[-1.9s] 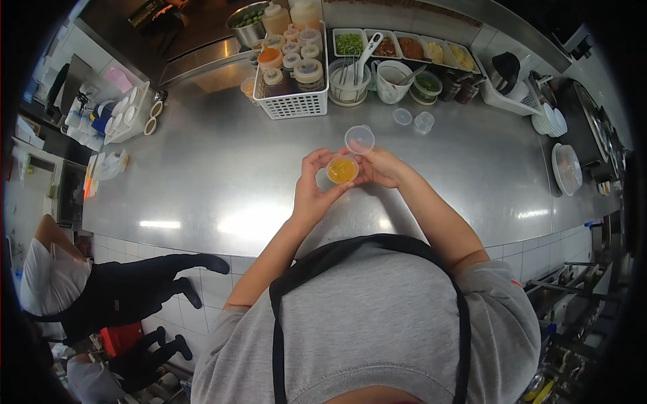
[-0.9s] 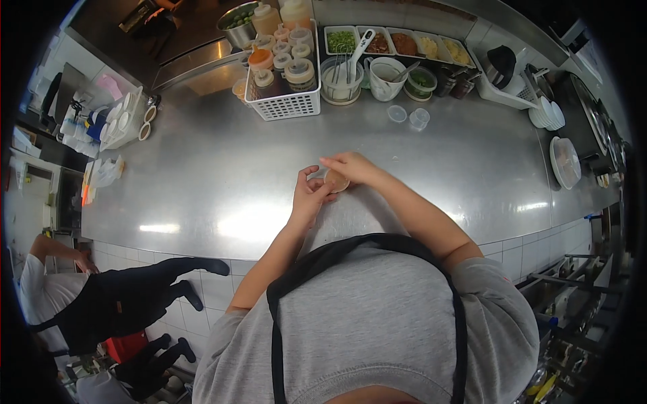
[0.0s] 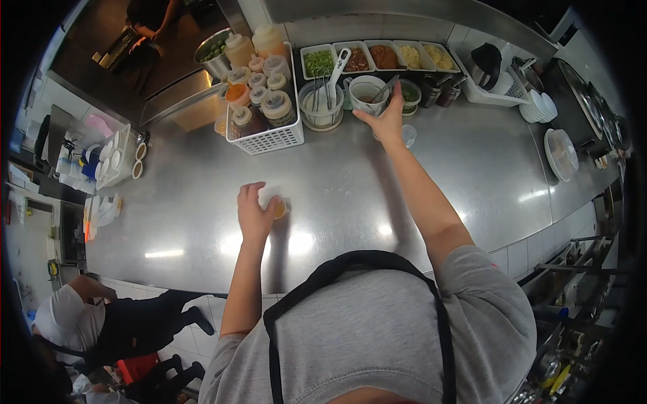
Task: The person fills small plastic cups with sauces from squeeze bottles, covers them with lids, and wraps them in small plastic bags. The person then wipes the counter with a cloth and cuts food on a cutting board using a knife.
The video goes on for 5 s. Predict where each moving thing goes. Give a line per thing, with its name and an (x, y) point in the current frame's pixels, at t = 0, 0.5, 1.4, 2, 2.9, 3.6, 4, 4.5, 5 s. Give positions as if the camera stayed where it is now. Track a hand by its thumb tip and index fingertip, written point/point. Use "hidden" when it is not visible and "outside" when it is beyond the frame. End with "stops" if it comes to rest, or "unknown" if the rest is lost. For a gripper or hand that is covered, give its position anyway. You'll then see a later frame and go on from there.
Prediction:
small lidded cup of yellow sauce: (278, 208) (260, 208) (227, 207) stops
small clear cup with hinged lid: (408, 135) (408, 135) (408, 135) (411, 143) (465, 135) (427, 140) (264, 208) (229, 245) (212, 230)
white plastic jug with spoon: (368, 96) (381, 90) (362, 93) stops
green cloth: (347, 103) (352, 99) (338, 171) (360, 222) (311, 179) (293, 179) stops
large squeeze bottle of brown sauce: (240, 49) (240, 49) (240, 49) (240, 49) (240, 49) (240, 49) (240, 49) (239, 52) (170, 15)
left hand: (276, 199)/(265, 187) (350, 128)/(351, 117) (319, 195)/(315, 190) (366, 248)/(375, 227) (327, 203)/(327, 185) (251, 206)/(232, 190) (268, 223)/(257, 200) (230, 247)/(206, 226) (217, 233)/(191, 213)
right hand: (356, 111)/(400, 83) (366, 101)/(412, 70) (349, 106)/(384, 73) (418, 142)/(423, 134) (426, 141)/(436, 124) (420, 146)/(424, 139) (266, 196)/(270, 197) (230, 58)/(239, 30) (156, 19)/outside

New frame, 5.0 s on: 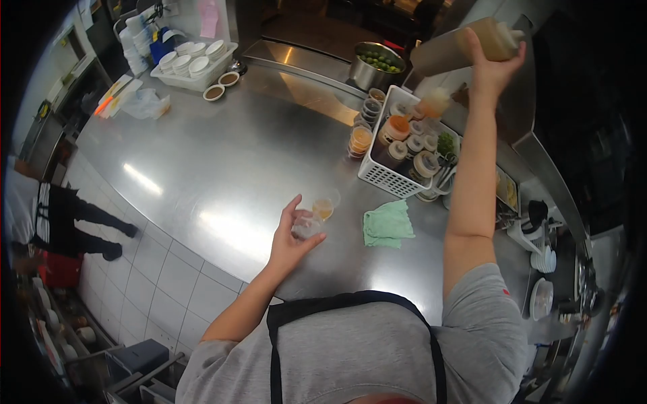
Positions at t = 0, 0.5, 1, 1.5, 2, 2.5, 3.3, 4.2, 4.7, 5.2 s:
small clear cup with hinged lid: (306, 226) (309, 184) (317, 194) (317, 197) (319, 193) (297, 228) (347, 244) (302, 286) (225, 271) (118, 227)
large squeeze bottle of brown sauce: (465, 46) (383, 192) (397, 185) (397, 187) (408, 162) (417, 79) (409, 89) stops
left hand: (325, 238)/(300, 197) (320, 198)/(299, 152) (328, 210)/(312, 161) (330, 212)/(312, 162) (333, 209)/(303, 157) (313, 240)/(273, 196) (356, 261)/(333, 211) (302, 286)/(285, 275) (223, 265)/(225, 257) (114, 229)/(120, 228)
right hand: (455, 33)/(498, 34) (377, 218)/(359, 171) (389, 217)/(366, 173) (389, 216)/(366, 174) (407, 173)/(397, 116) (408, 77)/(438, 69) (354, 228)/(341, 232) (287, 263)/(294, 276) (211, 250)/(227, 256) (315, 207)/(327, 190)

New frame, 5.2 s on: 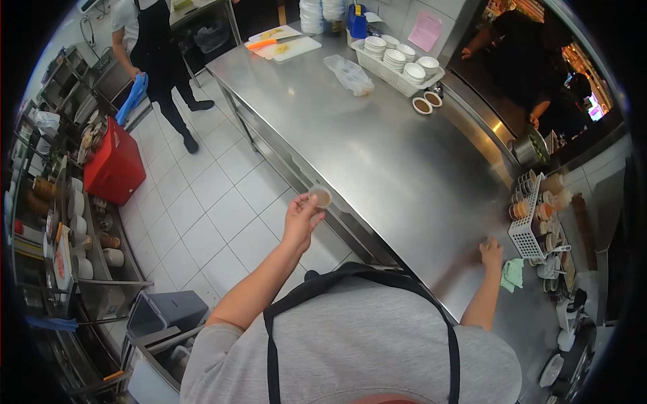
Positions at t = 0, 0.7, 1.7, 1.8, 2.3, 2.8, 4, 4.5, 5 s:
small lidded cup of yellow sauce: (490, 243) (361, 112) (357, 113) (357, 117) hidden hidden (324, 71) hidden hidden
small clear cup with hinged lid: (319, 197) (305, 106) (306, 100) stops
small clear plastic bag: (349, 75) (349, 75) (361, 71) (360, 75) (358, 75) (361, 88) (360, 77) (339, 81) (354, 90)
left hand: (314, 197)/(309, 195) (302, 107)/(296, 105) (346, 65)/(356, 63) (346, 69)/(358, 66) (344, 75)/(357, 56) (342, 85)/(355, 60) (341, 72)/(340, 76) (329, 82)/(336, 77) (365, 80)/(362, 78)
right hand: (482, 246)/(492, 236) (362, 108)/(365, 83) (357, 116)/(369, 115) (355, 118)/(367, 118) (356, 79)/(357, 70) (352, 83)/(349, 85) (398, 54)/(412, 53) (350, 81)/(354, 83) (347, 85)/(341, 94)

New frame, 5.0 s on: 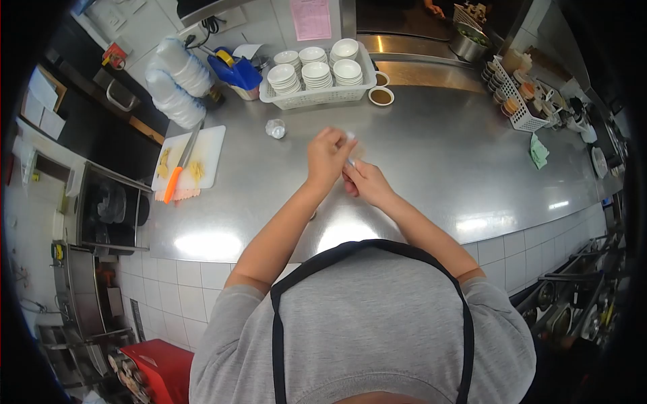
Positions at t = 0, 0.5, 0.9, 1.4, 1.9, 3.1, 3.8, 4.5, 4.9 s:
small lidded cup of yellow sauce: hidden hidden hidden (361, 204) (354, 196) (371, 120) stops
small clear plastic bag: (350, 160) (375, 208) (370, 210) (359, 193) (354, 186) (370, 125) stops
small clear plastic bag: (276, 128) (276, 128) (276, 128) (276, 128) (276, 128) (298, 141) (349, 163) (354, 202) (342, 184)
left hand: (353, 141)/(346, 141) (368, 216)/(366, 205) (360, 223)/(366, 210) (347, 175)/(346, 169) (348, 166)/(344, 161) (301, 149)/(298, 129) (342, 174)/(346, 150) (342, 209)/(340, 192) (348, 203)/(333, 186)
right hand: (345, 165)/(343, 177) (380, 218)/(379, 203) (367, 228)/(369, 205) (354, 183)/(358, 177) (357, 175)/(359, 169) (377, 175)/(380, 156) (354, 162)/(354, 156) (374, 200)/(364, 194) (410, 159)/(399, 155)

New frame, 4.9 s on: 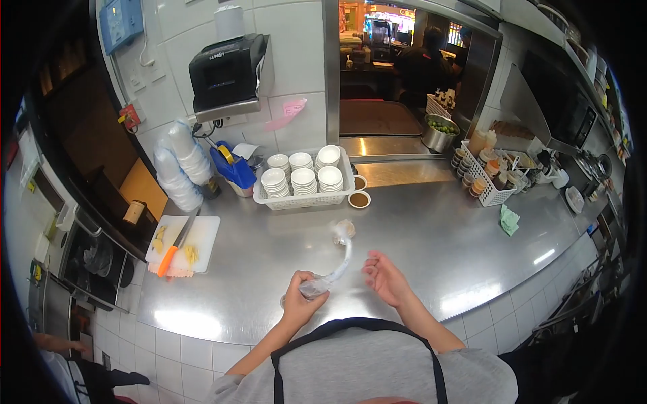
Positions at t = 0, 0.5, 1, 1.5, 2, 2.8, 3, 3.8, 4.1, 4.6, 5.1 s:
small clear cup with hinged lid: (290, 301) (290, 301) (290, 301) (290, 301) (290, 301) (290, 301) (290, 301) (330, 295) (315, 282) hidden hidden
small clear plastic bag: (323, 281) (352, 292) (366, 286) (346, 295) (349, 291) (323, 277) (285, 272) (285, 259) (327, 300) (347, 294) (361, 301)
left hand: (329, 296)/(315, 282) (343, 307)/(341, 296) (339, 286)/(328, 265) (344, 282)/(339, 277) (327, 291)/(325, 288) (295, 281)/(306, 271) (261, 275)/(274, 257) (263, 260)/(269, 241) (309, 289)/(318, 266) (332, 300)/(347, 268) (353, 314)/(370, 290)
right hand: (380, 257)/(371, 254) (356, 289)/(360, 290) (372, 276)/(374, 268) (346, 293)/(353, 287) (354, 281)/(358, 268) (347, 257)/(347, 250) (309, 297)/(302, 282) (329, 304)/(324, 292) (314, 296)/(313, 276) (347, 313)/(337, 301) (336, 320)/(331, 315)

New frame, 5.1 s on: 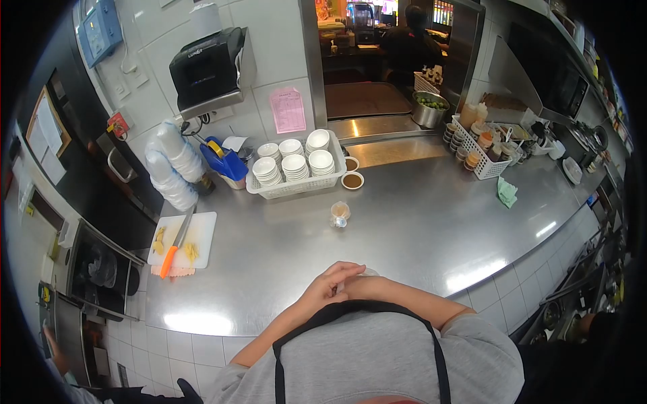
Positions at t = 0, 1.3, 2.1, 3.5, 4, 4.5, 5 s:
small clear plastic bag: (356, 280) (343, 291) (345, 289) (342, 198) (344, 277) stops
left hand: (352, 295)/(366, 269) (323, 306)/(321, 298) (323, 301)/(317, 285) (344, 203)/(350, 204) (344, 262)/(342, 249) (337, 253)/(335, 249) (372, 278)/(371, 275)
right hand: (336, 302)/(331, 298) (327, 308)/(326, 306) (335, 297)/(333, 293) (365, 185)/(369, 150) (353, 264)/(357, 252) (356, 269)/(355, 262) (345, 281)/(334, 270)

